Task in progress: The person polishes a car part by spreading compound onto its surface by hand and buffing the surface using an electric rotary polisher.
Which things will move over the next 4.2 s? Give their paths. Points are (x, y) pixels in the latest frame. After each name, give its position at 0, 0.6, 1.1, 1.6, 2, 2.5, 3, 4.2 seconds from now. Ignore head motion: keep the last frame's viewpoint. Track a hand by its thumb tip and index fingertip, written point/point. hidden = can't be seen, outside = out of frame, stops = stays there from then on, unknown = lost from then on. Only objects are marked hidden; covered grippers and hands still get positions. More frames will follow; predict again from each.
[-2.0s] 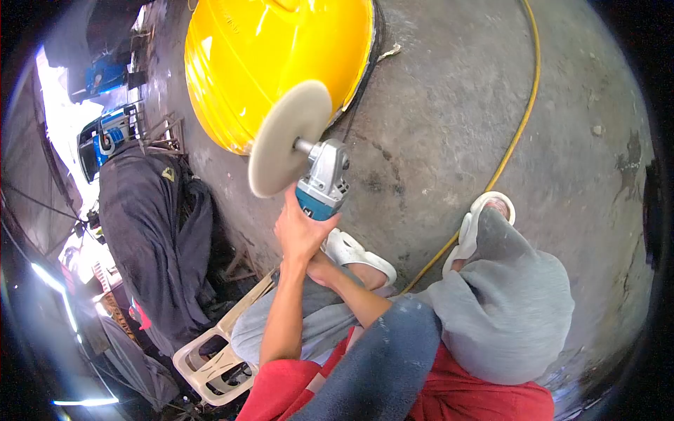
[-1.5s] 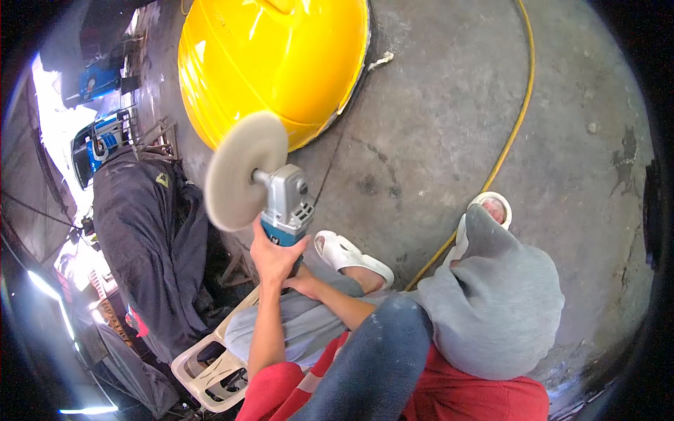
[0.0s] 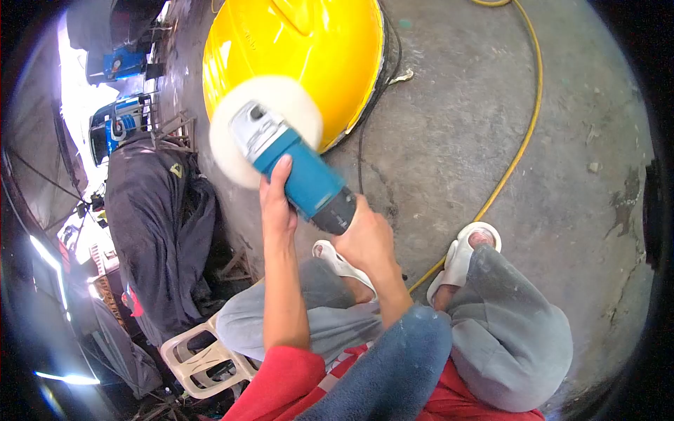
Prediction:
blue electric rotary polisher with white pad: (282, 153) (336, 125) (324, 176) (313, 153) (174, 247) (339, 201) (328, 192) (302, 195)
left hand: (286, 159)/(285, 151) (364, 142)/(326, 126) (353, 207)/(308, 181) (333, 185)/(294, 162) (155, 299)/(156, 255) (288, 216)/(315, 188) (280, 206)/(305, 183) (246, 200)/(279, 187)
right hand: (338, 232)/(356, 203) (346, 217)/(359, 196) (312, 257)/(315, 228) (314, 244)/(321, 213) (255, 260)/(230, 214) (411, 220)/(382, 174) (394, 204)/(366, 162) (369, 212)/(352, 172)

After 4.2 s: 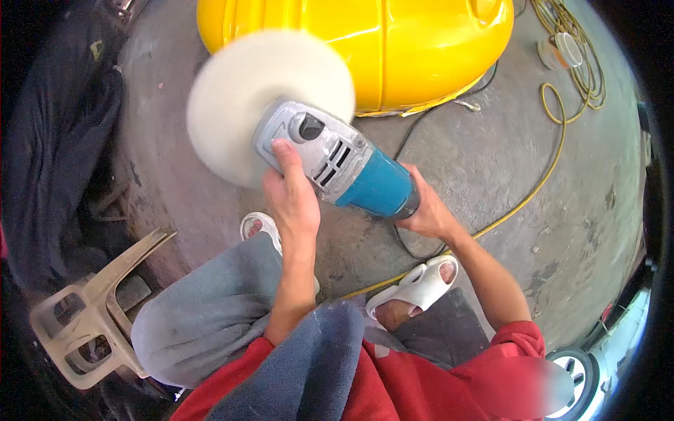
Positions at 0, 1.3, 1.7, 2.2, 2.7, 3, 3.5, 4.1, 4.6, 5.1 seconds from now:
blue electric rotary polisher with white pad: (335, 166) (401, 202) (367, 193) (341, 188) (359, 190) (337, 187) (409, 187) (437, 186) (423, 188) (398, 183)
left hand: (273, 137)/(309, 137) (325, 190)/(364, 166) (304, 190)/(345, 160) (286, 191)/(327, 156) (297, 186)/(337, 164) (272, 187)/(308, 160) (315, 177)/(367, 150) (345, 177)/(387, 150) (335, 186)/(368, 157) (315, 179)/(355, 156)
right hand: (393, 220)/(396, 167) (495, 266)/(495, 205) (491, 261)/(474, 187) (466, 242)/(443, 170) (475, 251)/(459, 182) (451, 236)/(432, 171) (527, 270)/(528, 189) (549, 247)/(539, 173) (537, 247)/(527, 174) (537, 245)/(516, 156)

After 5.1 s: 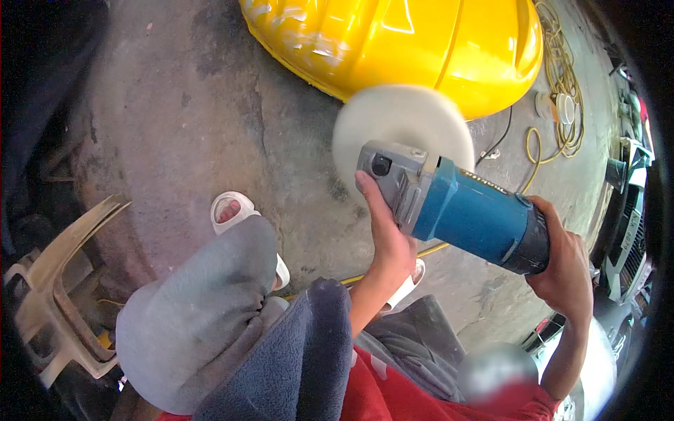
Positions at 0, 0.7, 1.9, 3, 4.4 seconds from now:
blue electric rotary polisher with white pad: (437, 200) (494, 150) (494, 163) (464, 206) (428, 205)
left hand: (356, 178)/(384, 159) (385, 157)/(415, 135) (390, 158)/(437, 137) (395, 182)/(414, 158) (366, 187)/(397, 169)
right hand: (531, 266)/(533, 202) (578, 252)/(592, 160) (579, 258)/(588, 164) (518, 301)/(540, 217) (509, 275)/(515, 217)

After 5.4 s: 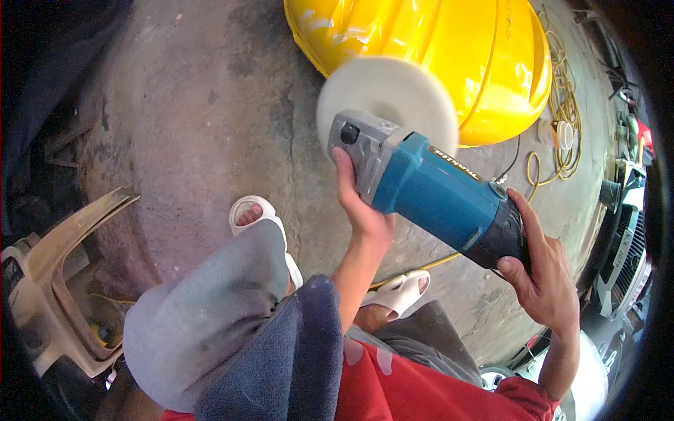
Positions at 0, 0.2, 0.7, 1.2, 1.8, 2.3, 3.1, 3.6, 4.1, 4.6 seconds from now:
blue electric rotary polisher with white pad: (405, 176) (407, 197) (430, 178) (497, 136) (369, 174) (351, 147) (346, 172) (366, 132) (388, 113) (373, 129)
left hand: (332, 152)/(368, 134) (341, 178)/(375, 160) (350, 149)/(383, 133) (418, 126)/(446, 121) (336, 143)/(347, 134) (391, 113)/(361, 115) (406, 164)/(373, 152) (431, 78)/(383, 81) (427, 47)/(382, 45) (384, 54)/(356, 51)
right hand: (492, 266)/(518, 192) (494, 273)/(515, 206) (514, 288)/(536, 194) (582, 255)/(596, 162) (415, 241)/(430, 189) (321, 244)/(342, 187) (302, 260)/(310, 211) (327, 246)/(344, 187) (358, 233)/(383, 175) (369, 244)/(388, 182)

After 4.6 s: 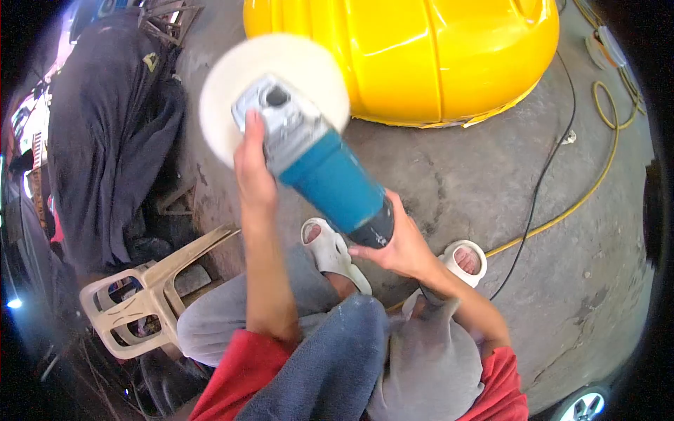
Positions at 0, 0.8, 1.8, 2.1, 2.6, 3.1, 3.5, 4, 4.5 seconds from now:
blue electric rotary polisher with white pad: (303, 156) (289, 137) (364, 201) (371, 208) (357, 199) (255, 168) (253, 169) (254, 151) (249, 141)
left hand: (246, 115)/(267, 105) (249, 85)/(260, 100) (313, 190)/(341, 166) (326, 196)/(356, 171) (305, 184)/(342, 155) (263, 164)/(289, 131) (270, 170)/(285, 139) (249, 157)/(270, 128) (230, 139)/(261, 105)
right hand: (352, 252)/(378, 188) (329, 236)/(345, 187) (434, 276)/(455, 195) (437, 284)/(456, 202) (440, 313)/(452, 194) (225, 363)/(193, 126) (195, 307)/(191, 124) (236, 294)/(238, 101) (180, 230)/(287, 78)

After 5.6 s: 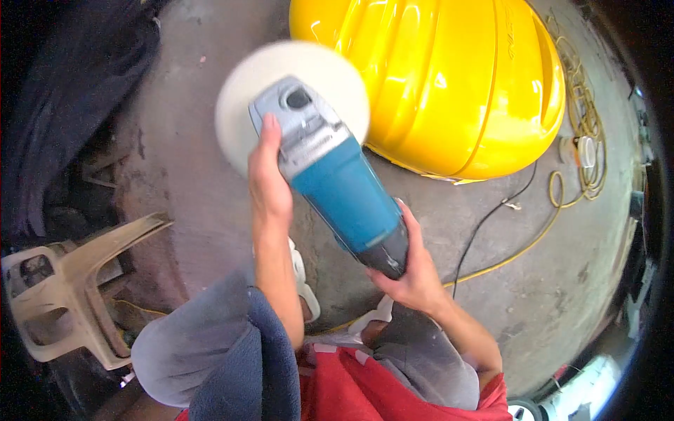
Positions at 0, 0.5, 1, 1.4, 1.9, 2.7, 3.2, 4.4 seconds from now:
blue electric rotary polisher with white pad: (319, 163) (334, 77) (353, 75) (373, 126) (369, 129) (397, 155) (384, 176) (366, 187)
left hand: (268, 118)/(287, 108) (307, 2)/(314, 26) (339, 1)/(325, 16) (398, 52)/(345, 82) (348, 45)/(325, 51) (405, 97)/(372, 95) (389, 115)/(358, 109) (343, 143)/(337, 131)
right hand: (373, 274)/(401, 204) (356, 209)/(377, 153) (370, 208)/(394, 155) (355, 262)/(402, 197) (380, 264)/(419, 193) (381, 271)/(426, 213) (383, 282)/(417, 222) (392, 276)/(422, 219)

